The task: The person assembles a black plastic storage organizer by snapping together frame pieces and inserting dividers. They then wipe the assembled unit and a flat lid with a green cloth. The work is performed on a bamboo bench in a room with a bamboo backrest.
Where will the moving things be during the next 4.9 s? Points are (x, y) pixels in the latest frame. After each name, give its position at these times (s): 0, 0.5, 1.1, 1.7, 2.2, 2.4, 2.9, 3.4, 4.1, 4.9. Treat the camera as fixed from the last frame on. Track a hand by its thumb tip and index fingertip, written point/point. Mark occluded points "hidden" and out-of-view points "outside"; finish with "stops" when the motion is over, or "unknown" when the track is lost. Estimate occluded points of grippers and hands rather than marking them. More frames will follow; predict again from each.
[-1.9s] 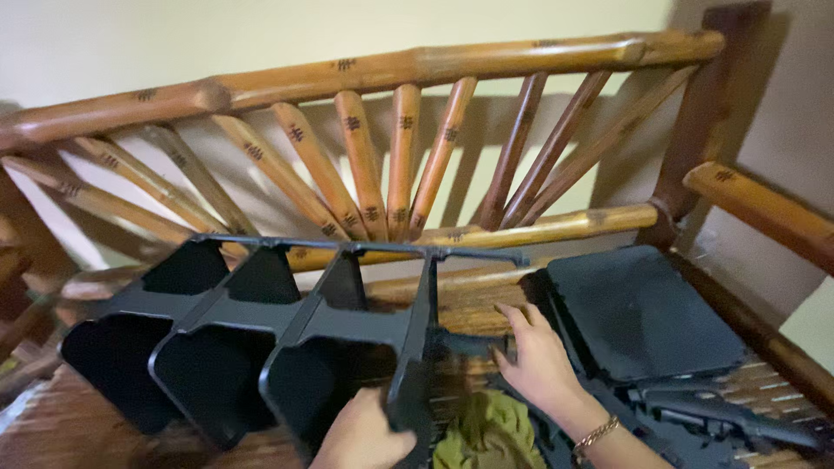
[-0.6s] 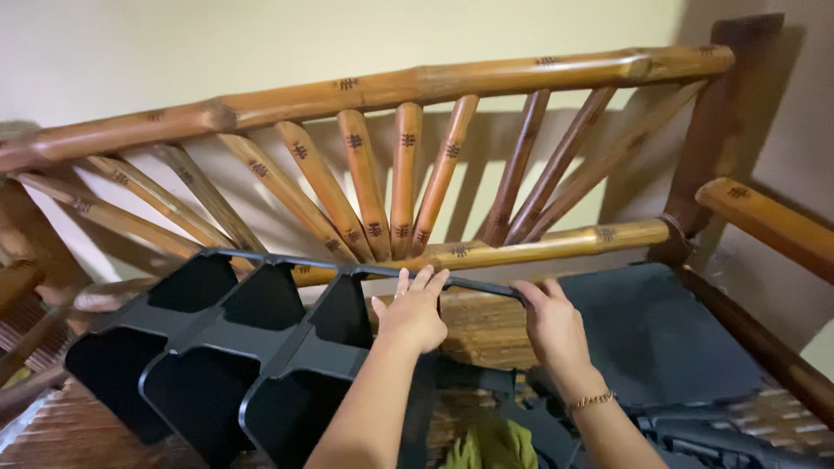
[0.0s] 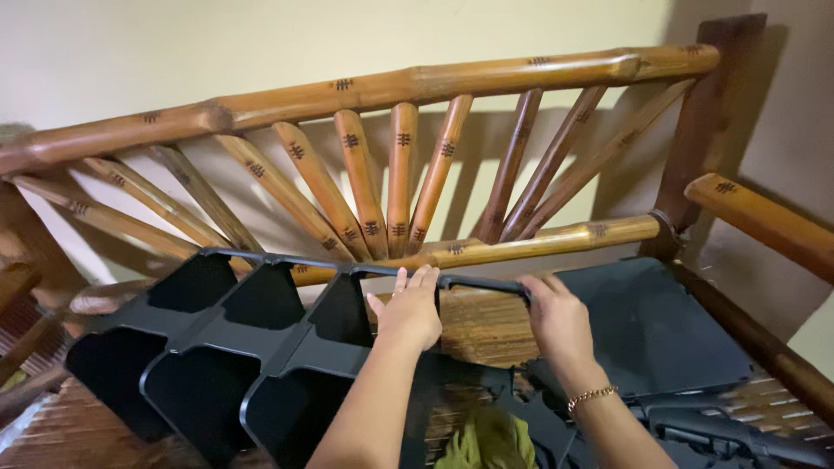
black plastic organizer rack: (261, 361) (252, 360) (252, 357) (252, 359) (257, 356) (266, 365) (272, 358) (267, 361) (251, 360) (246, 379)
black plastic shelf panel: (422, 397) (420, 400) (416, 400) (411, 393) (412, 368) (418, 376) (430, 382) (424, 385) (424, 375) (423, 365)
black plastic support post: (485, 284) (586, 329) hidden hidden hidden hidden hidden hidden hidden hidden
black plastic support post: (472, 375) (472, 375) (472, 375) (468, 377) (477, 284) (487, 292) (490, 301) (495, 303) (565, 386) hidden
left hand: (420, 318)/(431, 268) (418, 315)/(426, 266) (417, 310)/(424, 266) (407, 313)/(400, 320) (385, 422)/(365, 404) (377, 456)/(355, 441) (438, 321)/(446, 276) (428, 313)/(443, 273) (432, 294)/(430, 258) (352, 349)/(335, 360)
right hand: (534, 296)/(527, 283) (630, 349)/(628, 335) (541, 365)/(555, 330) (503, 370)/(498, 369) (520, 287)/(513, 279) (526, 299)/(517, 285) (517, 313)/(516, 303) (529, 311)/(513, 295) (579, 368)/(593, 347) (401, 434)/(405, 347)

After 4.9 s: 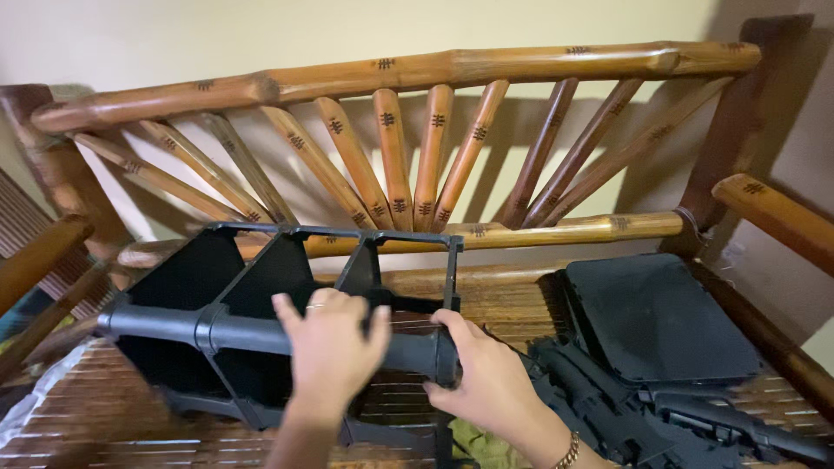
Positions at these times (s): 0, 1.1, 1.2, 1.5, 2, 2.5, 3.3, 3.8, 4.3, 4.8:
black plastic organizer rack: (287, 332) (296, 335) (299, 339) (299, 324) (293, 325) (295, 336) (277, 339) (275, 360) (286, 359) (289, 359)
black plastic shelf panel: (448, 332) (465, 339) (468, 342) (464, 325) (469, 338) (455, 345) (450, 319) (463, 337) (460, 334) (475, 337)
black plastic support post: (397, 350) (399, 363) (403, 366) (408, 325) (385, 340) (382, 349) (381, 243) (396, 252) stops
black plastic support post: hidden hidden hidden hidden hidden hidden (406, 401) (410, 357) (417, 362) (414, 363)
left hand: (383, 313)/(366, 323) (363, 331)/(354, 345) (366, 332)/(358, 345) (394, 355)/(385, 343) (394, 422)/(393, 401) (407, 416)/(395, 405) (362, 393)/(332, 380) (375, 387)/(342, 331) (385, 379)/(369, 359) (382, 382)/(366, 358)
right hand: (426, 393)/(432, 315) (457, 399)/(467, 344) (454, 404)/(462, 339) (461, 407)/(485, 360) (489, 429)/(497, 418) (492, 416)/(501, 403) (458, 390)/(468, 378) (480, 404)/(491, 289) (460, 386)/(449, 335) (485, 374)/(472, 316)

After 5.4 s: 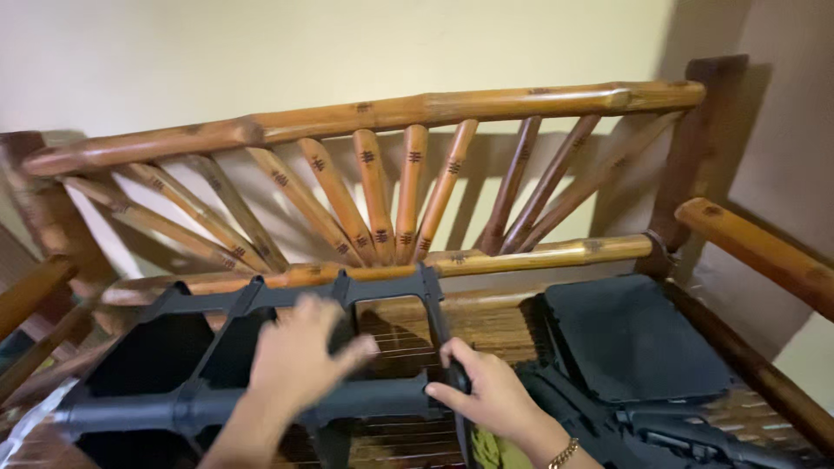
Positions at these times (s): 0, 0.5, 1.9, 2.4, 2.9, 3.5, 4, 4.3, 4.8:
black plastic organizer rack: (261, 384) (262, 374) (251, 392) (256, 388) (225, 383) (227, 378) (237, 382) (239, 372) (285, 380)
black plastic shelf panel: (450, 365) (453, 361) (464, 391) (470, 389) (513, 386) (604, 324) (636, 332) (628, 311) (628, 311)
black plastic support post: (386, 287) (397, 297) (404, 316) (411, 315) (397, 312) (399, 312) (404, 312) (432, 319) (457, 315)
black plastic support post: (378, 397) (377, 423) (386, 462) (390, 462) (385, 455) (381, 437) (379, 440) (429, 445) (450, 446)
black plastic support post: hidden hidden (416, 394) (417, 396) (403, 391) (405, 404) (407, 405) (414, 403) (456, 413)
left hand: (368, 351)/(331, 310) (347, 314)/(355, 275) (360, 335)/(366, 289) (366, 332)/(373, 299) (361, 334)/(353, 296) (363, 333)/(360, 294) (357, 327)/(353, 280) (382, 322)/(370, 283) (420, 353)/(401, 294)
right hand: (433, 388)/(451, 365) (442, 424)/(454, 388) (447, 344)/(441, 300) (455, 343)/(444, 297) (540, 331)/(575, 291) (652, 332)/(647, 338) (641, 358)/(642, 367) (595, 321)/(626, 315) (478, 352)/(496, 298)

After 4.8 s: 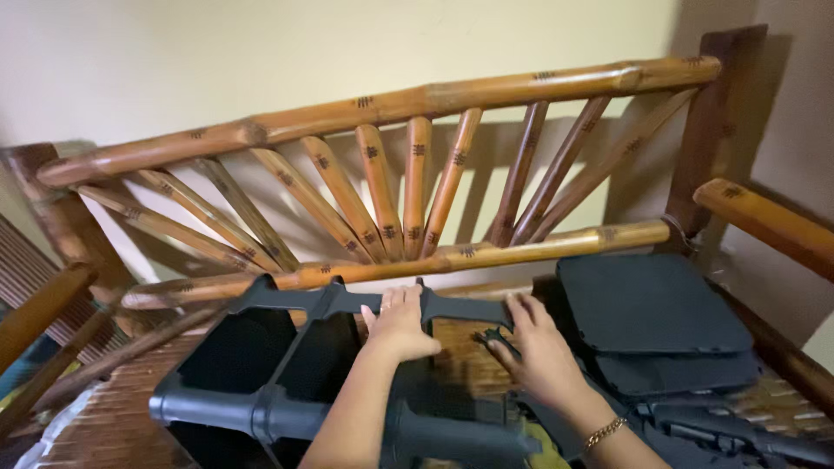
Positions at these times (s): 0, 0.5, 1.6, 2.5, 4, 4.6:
black plastic organizer rack: (300, 378) (296, 383) (291, 378) (300, 362) (290, 357) (311, 365)
black plastic support post: (467, 440) (478, 443) (466, 421) (482, 367) hidden hidden
black plastic support post: hidden hidden hidden (456, 456) (461, 443) (485, 367)
black plastic support post: (472, 408) (475, 409) (471, 391) hidden (436, 355) (489, 455)
left hand: (432, 348)/(412, 289) (415, 331)/(422, 292) (424, 322)/(417, 282) (420, 404)/(421, 330) (404, 387)/(396, 390) (440, 417)/(408, 331)
right hand: (491, 346)/(509, 290) (476, 331)/(501, 318) (494, 365)/(516, 332) (439, 394)/(435, 336) (447, 454)/(450, 446) (463, 348)/(479, 349)

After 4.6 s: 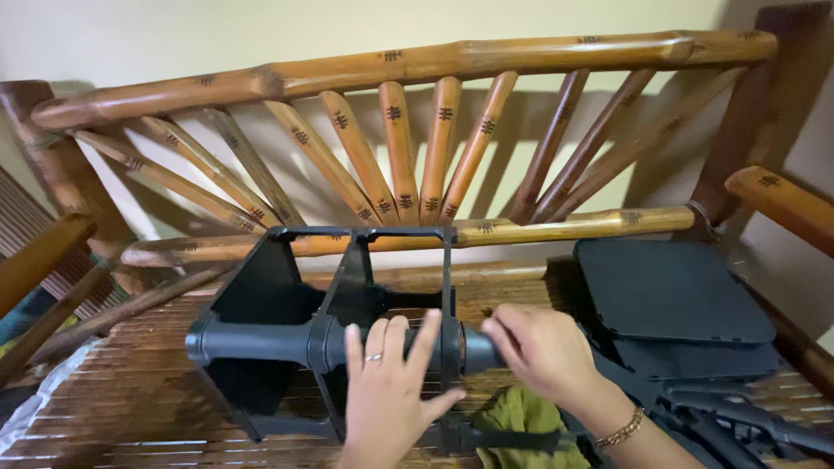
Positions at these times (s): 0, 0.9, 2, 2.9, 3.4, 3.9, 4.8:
black plastic organizer rack: (326, 339) (324, 329) (346, 296) (337, 302) (328, 301) (319, 307) (348, 301)
black plastic support post: (508, 349) (607, 359) hidden hidden hidden hidden hidden
black plastic support post: (515, 440) (508, 409) (521, 342) (523, 325) (615, 316) hidden hidden
left hand: (460, 398)/(431, 307) (460, 368)/(439, 297) (481, 411)/(451, 308) (471, 394)/(453, 290) (454, 379)/(446, 291) (457, 370)/(415, 284) (345, 363)/(360, 311)
right hand: (486, 328)/(502, 330) (580, 344)/(593, 302) (487, 367)/(488, 326) (492, 359)/(479, 306) (584, 331)/(590, 291) (495, 397)/(494, 308) (487, 363)/(475, 309)

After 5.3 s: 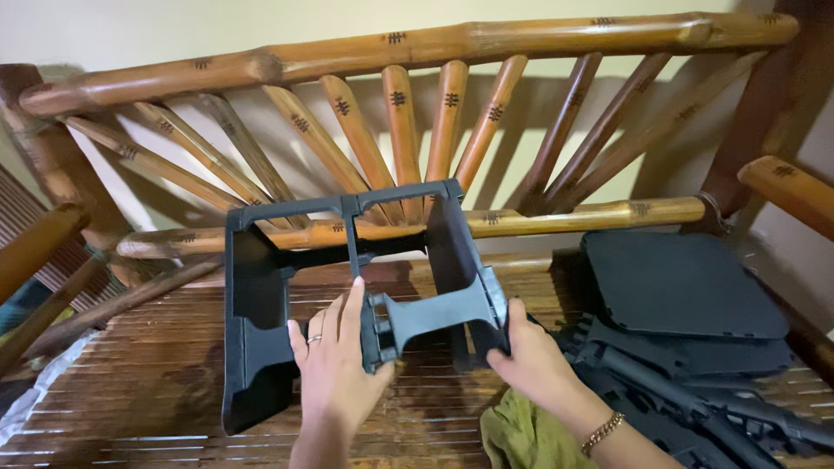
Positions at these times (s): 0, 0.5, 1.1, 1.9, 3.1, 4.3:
black plastic organizer rack: (358, 300) (359, 301) (350, 307) (349, 312) (372, 307) (381, 305)
left hand: (392, 368)/(356, 276) (405, 381)/(379, 282) (393, 362)/(385, 316) (398, 367)/(386, 317) (407, 385)/(411, 334) (400, 330)/(378, 298)
right hand: (492, 353)/(510, 322) (493, 353)/(513, 321) (485, 372)/(483, 322) (481, 386)/(487, 339) (481, 385)/(473, 316) (507, 338)/(523, 287)

